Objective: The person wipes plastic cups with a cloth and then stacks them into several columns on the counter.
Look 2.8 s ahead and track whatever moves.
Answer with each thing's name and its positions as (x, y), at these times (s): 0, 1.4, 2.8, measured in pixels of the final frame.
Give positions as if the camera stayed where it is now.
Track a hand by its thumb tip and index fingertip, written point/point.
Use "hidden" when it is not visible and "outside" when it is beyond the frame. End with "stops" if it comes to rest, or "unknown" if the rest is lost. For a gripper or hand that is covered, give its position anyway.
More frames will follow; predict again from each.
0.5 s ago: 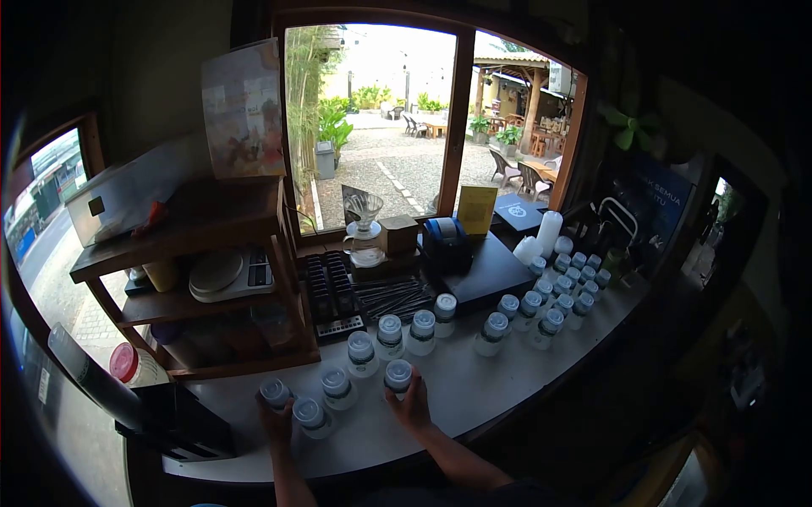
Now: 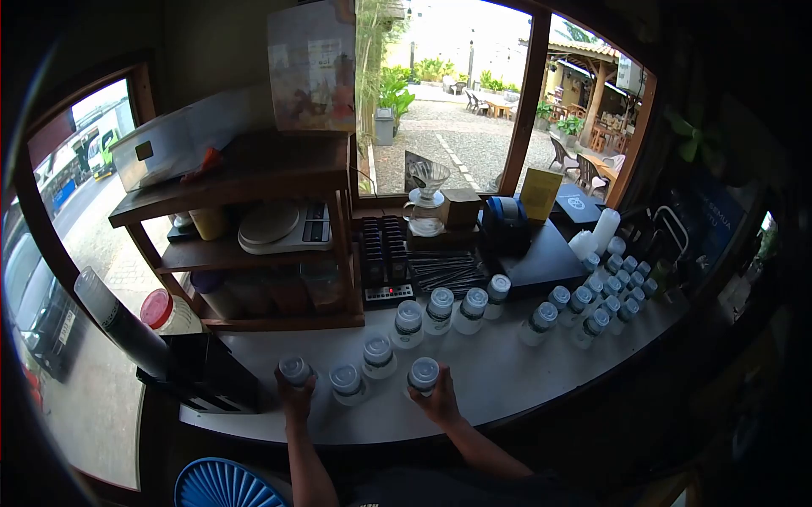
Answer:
clear lidded plastic cup: (294, 371) (284, 355) (284, 355)
clear lidded plastic cup: (424, 375) (306, 324) (306, 324)
clear lidded plastic cup: (348, 384) (345, 371) (312, 355)
clear lidded plastic cup: (378, 356) (366, 330) (345, 340)
left hand: (314, 380)/(287, 362) (361, 387)/(327, 368) (441, 329)/(416, 299)
right hand: (408, 390)/(431, 367) (367, 349)/(380, 317) (473, 336)/(490, 321)

